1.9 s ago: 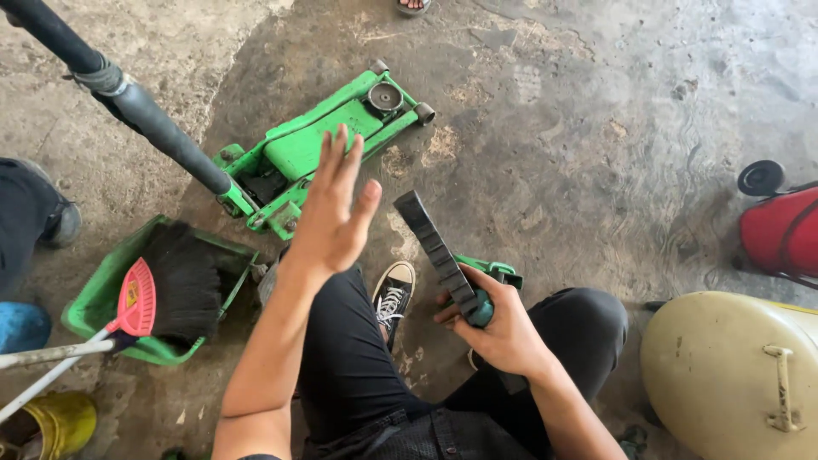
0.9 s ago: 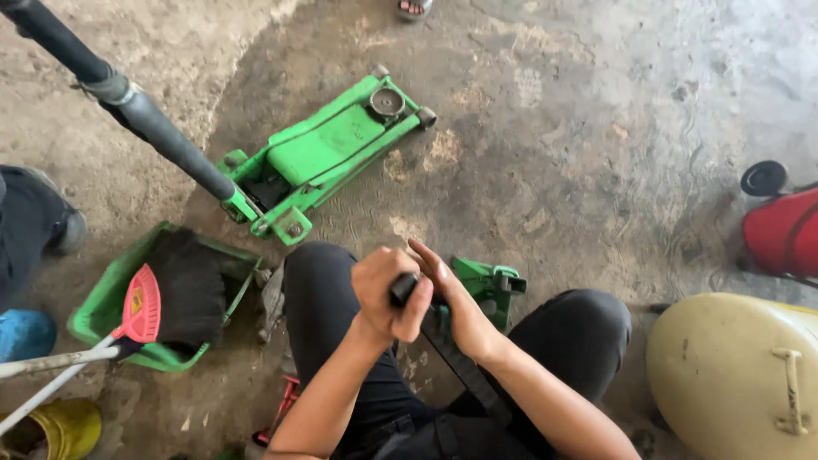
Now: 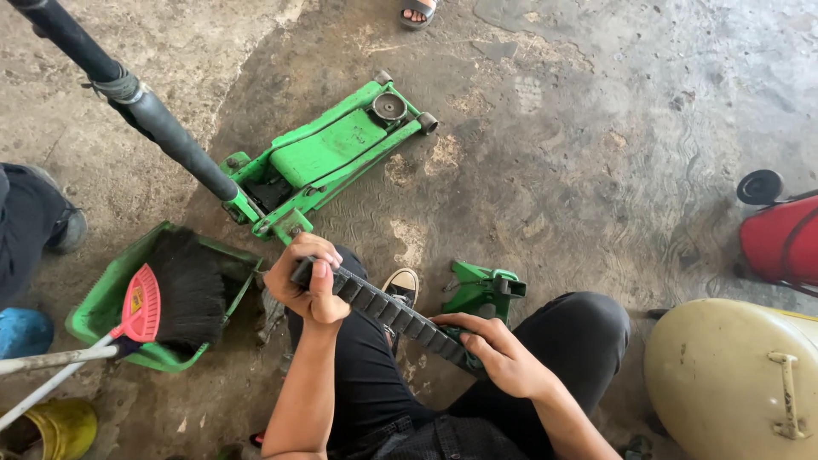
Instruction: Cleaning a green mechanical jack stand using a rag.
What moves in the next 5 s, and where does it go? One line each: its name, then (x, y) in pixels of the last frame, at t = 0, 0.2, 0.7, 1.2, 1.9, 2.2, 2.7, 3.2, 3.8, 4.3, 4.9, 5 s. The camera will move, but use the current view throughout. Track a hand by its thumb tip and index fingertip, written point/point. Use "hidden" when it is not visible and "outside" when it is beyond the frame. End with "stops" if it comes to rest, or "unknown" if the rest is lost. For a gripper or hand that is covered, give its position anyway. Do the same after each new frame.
black toothed ratchet bar: (390, 313) (388, 312) (377, 311) (386, 305) (369, 314) (367, 316) (371, 293) (410, 284) (446, 320) (441, 291) (425, 306) (426, 311)
teal rag: (465, 348) (466, 346) (469, 350) (514, 363) (601, 293) (469, 173) (435, 225) hidden hidden hidden hidden hidden
left hand: (325, 261)/(329, 259) (325, 263)/(328, 260) (292, 258)/(304, 256) (275, 247)/(294, 251) (261, 243)/(286, 249) (263, 240)/(288, 245) (263, 217)/(287, 225) (305, 226)/(321, 236) (395, 257)/(402, 288) (382, 260)/(394, 287) (405, 270)/(415, 300) (407, 274)/(421, 305)
right hand: (464, 337)/(437, 320) (465, 334)/(441, 321) (466, 337)/(444, 320) (533, 348)/(507, 337) (590, 297)/(562, 224) (467, 167)/(435, 110) (442, 236)/(395, 195) (536, 341)/(486, 301) (501, 394)/(487, 344) (464, 309)/(480, 264) (442, 331)/(443, 293) (446, 326)/(443, 289)

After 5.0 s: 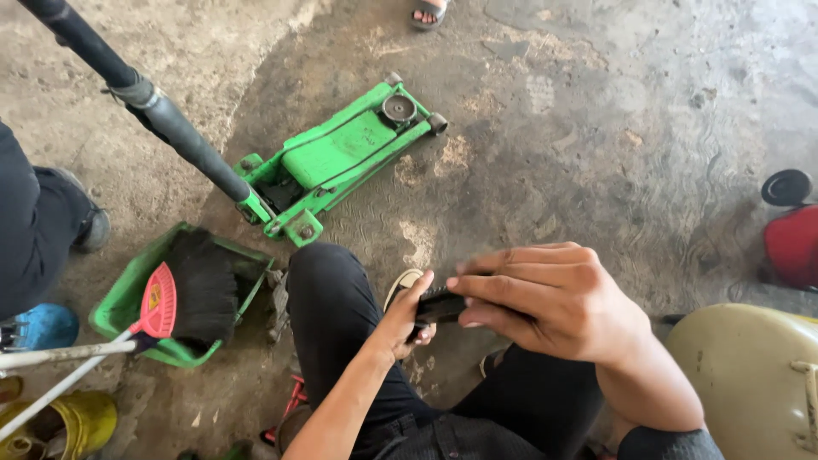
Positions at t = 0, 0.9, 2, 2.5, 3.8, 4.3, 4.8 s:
black toothed ratchet bar: (444, 307) (500, 367) (458, 377) (425, 306) (457, 303) (438, 288) (441, 283)
teal rag: hidden (485, 338) (470, 312) hidden hidden hidden hidden
left hand: (425, 273)/(438, 304) (421, 261)/(424, 291) (449, 301)/(449, 325) (442, 300)/(441, 317) (438, 296)/(445, 312) (444, 302)/(447, 317) (439, 293)/(440, 310)
right hand: (464, 317)/(460, 280) (445, 292)/(428, 314) (478, 278)/(462, 314) (434, 304)/(429, 282) (452, 260)/(437, 300) (450, 272)/(439, 264) (441, 264)/(425, 270)

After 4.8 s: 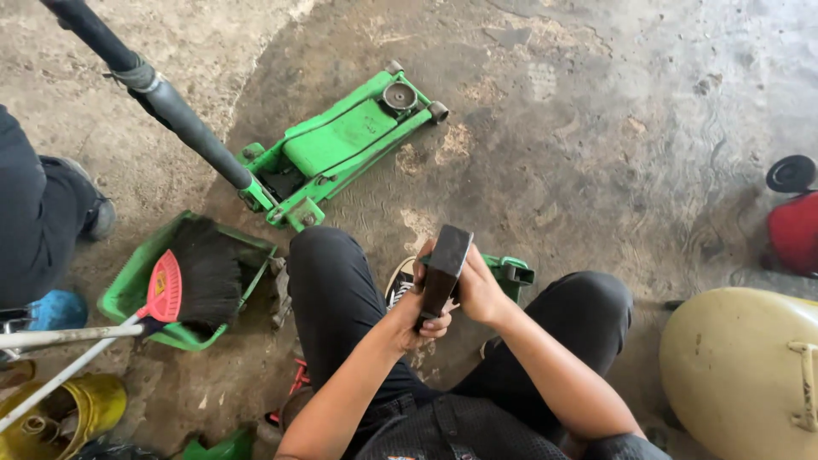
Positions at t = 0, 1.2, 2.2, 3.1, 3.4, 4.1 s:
black toothed ratchet bar: (444, 271) (448, 289) (434, 278) (485, 288) (492, 297) (500, 290)
teal rag: hidden hidden hidden (511, 240) (540, 253) (585, 239)
left hand: (443, 282)/(444, 299) (451, 294)/(445, 299) (433, 282)/(433, 309) (421, 266)/(434, 305) (422, 272)/(444, 307) (420, 268)/(433, 311)
right hand: (442, 252)/(427, 258) (454, 263)/(441, 274) (431, 285)/(422, 268) (538, 202)/(513, 231) (604, 246)/(519, 257) (611, 221)/(584, 234)

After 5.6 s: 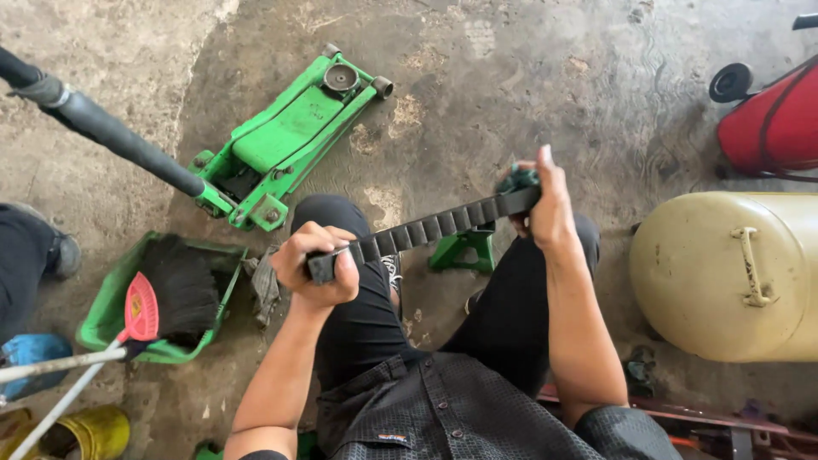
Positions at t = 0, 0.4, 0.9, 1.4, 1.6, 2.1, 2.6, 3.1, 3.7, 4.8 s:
black toothed ratchet bar: (424, 233) (418, 236) (414, 97) (428, 89) (449, 79) (464, 84) (448, 152) (443, 94) (444, 110) (457, 103)
teal rag: (518, 181) (501, 229) (463, 206) hidden hidden hidden (437, 122) (452, 198) (477, 69) (507, 107)
left hand: (341, 244)/(325, 239) (348, 264)/(313, 217) (356, 91)/(401, 100) (414, 89)/(447, 86) (447, 94)/(481, 89) (469, 103)/(506, 98) (461, 141)/(511, 137) (435, 82)/(478, 68) (446, 100)/(473, 117) (474, 116)/(490, 158)
right hand: (552, 149)/(506, 178) (501, 234)/(487, 247) (453, 205)/(448, 169) (425, 182)/(411, 144) (434, 178)/(424, 141) (433, 200)/(415, 171) (426, 193)/(408, 159) (471, 190)/(459, 185) (471, 81)/(481, 52) (518, 93)/(524, 110)

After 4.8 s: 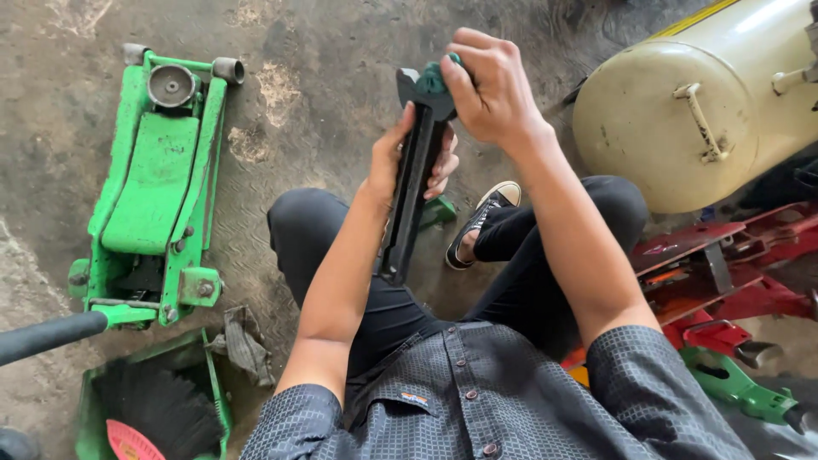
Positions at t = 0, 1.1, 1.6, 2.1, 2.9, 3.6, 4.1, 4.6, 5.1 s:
black toothed ratchet bar: (415, 172) hidden (328, 174) (333, 181) (335, 172) (328, 182) stops
teal rag: (437, 79) (455, 127) (439, 138) (434, 134) (434, 129) (431, 146) (444, 112) (449, 63) (408, 56)
green jack stand base: (437, 212) (437, 212) (437, 212) (437, 212) (437, 212) (411, 107) (430, 72) outside (293, 29)
right hand: (446, 59)/(458, 72) (460, 110)/(462, 130) (435, 137)/(455, 140) (430, 138)/(450, 136) (432, 133)/(451, 132) (428, 151)/(444, 152) (440, 120)/(455, 118) (464, 89)/(457, 53) (406, 90)/(411, 41)

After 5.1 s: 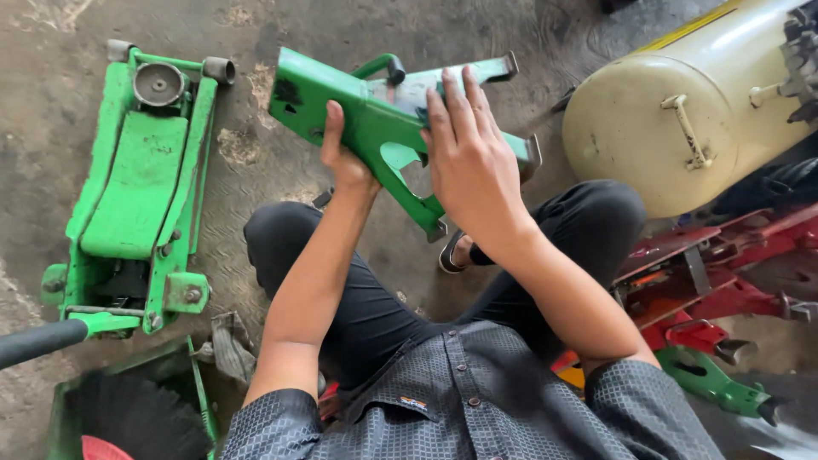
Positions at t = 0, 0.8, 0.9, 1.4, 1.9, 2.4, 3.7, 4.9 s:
teal rag: (437, 102) (459, 76) (434, 108) (471, 68) (515, 125) (422, 119) (329, 66) (375, 111)
green jack stand base: (390, 128) (390, 132) (388, 132) (380, 126) (380, 141) (390, 149) (409, 150) (377, 120)
left hand: (331, 105)/(364, 83) (317, 123)/(340, 92) (313, 122)/(334, 87) (286, 111)/(313, 80) (287, 105)/(340, 85) (310, 107)/(354, 88) (339, 113)/(362, 73) (301, 93)/(340, 71)
right hand: (434, 134)/(441, 89) (474, 104)/(466, 46) (470, 107)/(451, 49) (467, 87)/(474, 67) (521, 142)/(511, 91) (416, 121)/(444, 115) (340, 90)/(327, 31) (399, 154)/(378, 108)

